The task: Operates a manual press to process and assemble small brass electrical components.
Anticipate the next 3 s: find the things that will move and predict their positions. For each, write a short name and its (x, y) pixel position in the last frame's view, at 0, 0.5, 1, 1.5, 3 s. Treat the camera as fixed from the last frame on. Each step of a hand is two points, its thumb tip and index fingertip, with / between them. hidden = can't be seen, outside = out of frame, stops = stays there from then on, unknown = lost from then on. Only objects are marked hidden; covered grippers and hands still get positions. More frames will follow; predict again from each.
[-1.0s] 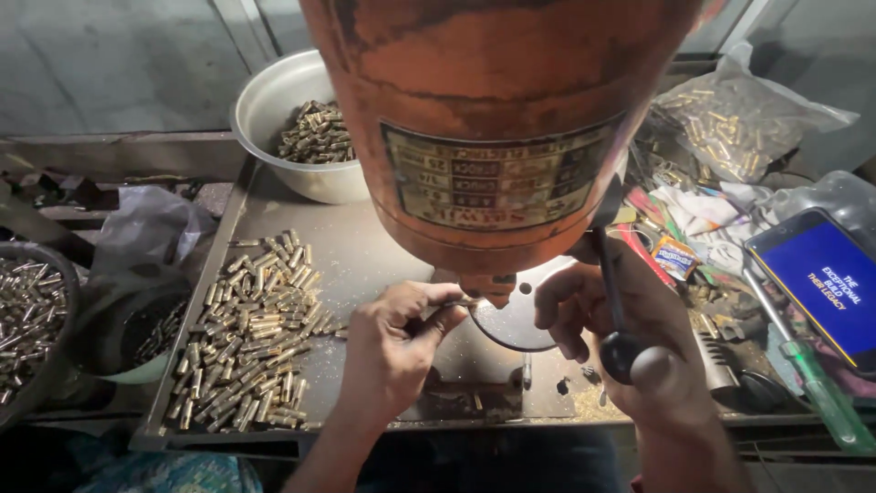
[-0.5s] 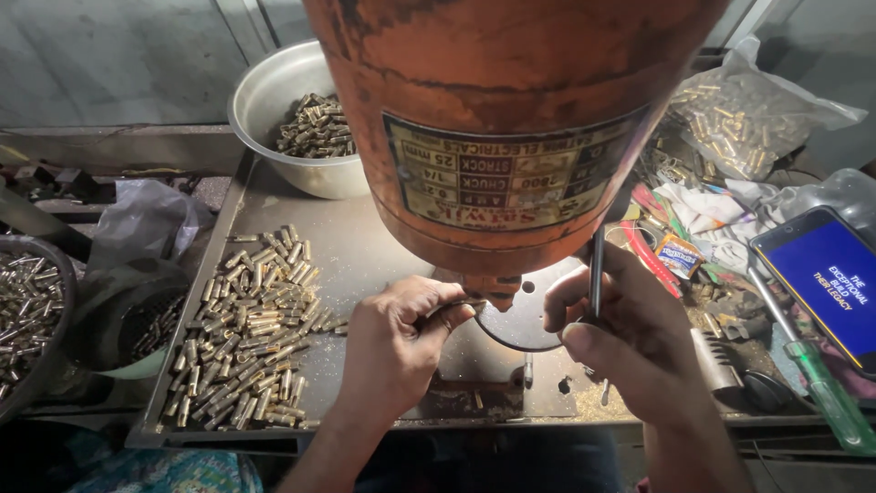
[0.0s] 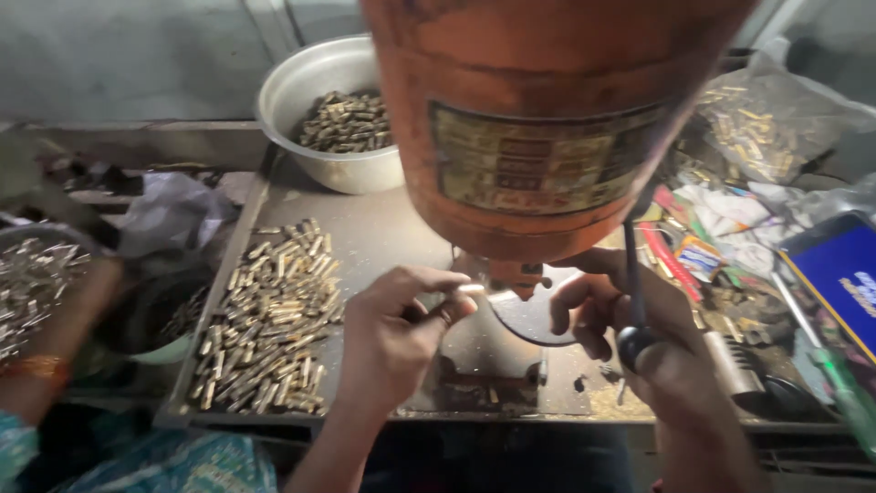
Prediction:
press lever with black ball knob: (635, 346) (633, 343) (628, 350) (602, 335) (642, 356)
left hand: (455, 300)/(451, 280) (373, 323)/(372, 312) (464, 306)/(458, 289) (478, 305)/(471, 289) (448, 313)/(444, 305)
right hand: (647, 342)/(567, 254) (657, 340)/(570, 252) (654, 347)/(563, 257) (601, 340)/(582, 241) (642, 324)/(572, 254)

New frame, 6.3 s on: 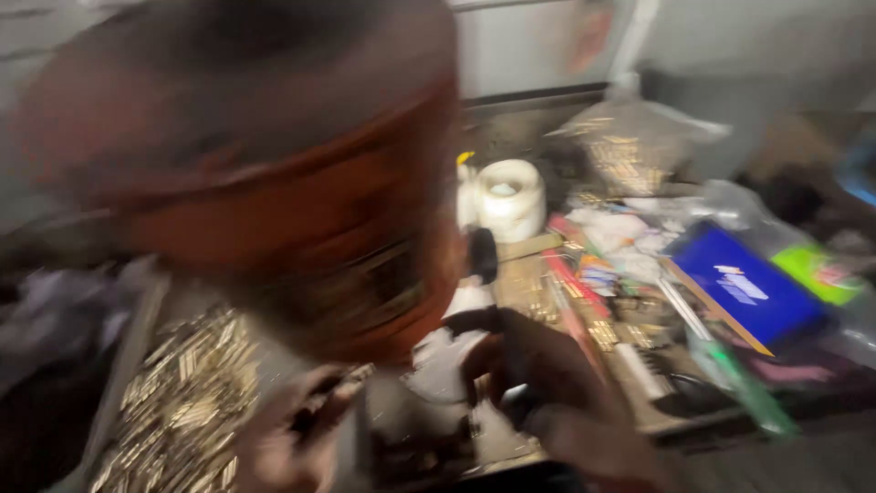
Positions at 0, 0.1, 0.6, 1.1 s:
press lever with black ball knob: (521, 405) (518, 399) (501, 399) (499, 367)
small brass pin: hidden (370, 365) (395, 367) (398, 373)
right hand: (524, 409)/(458, 335) (549, 413)/(475, 337) (498, 396)/(465, 306) (482, 378)/(478, 334)

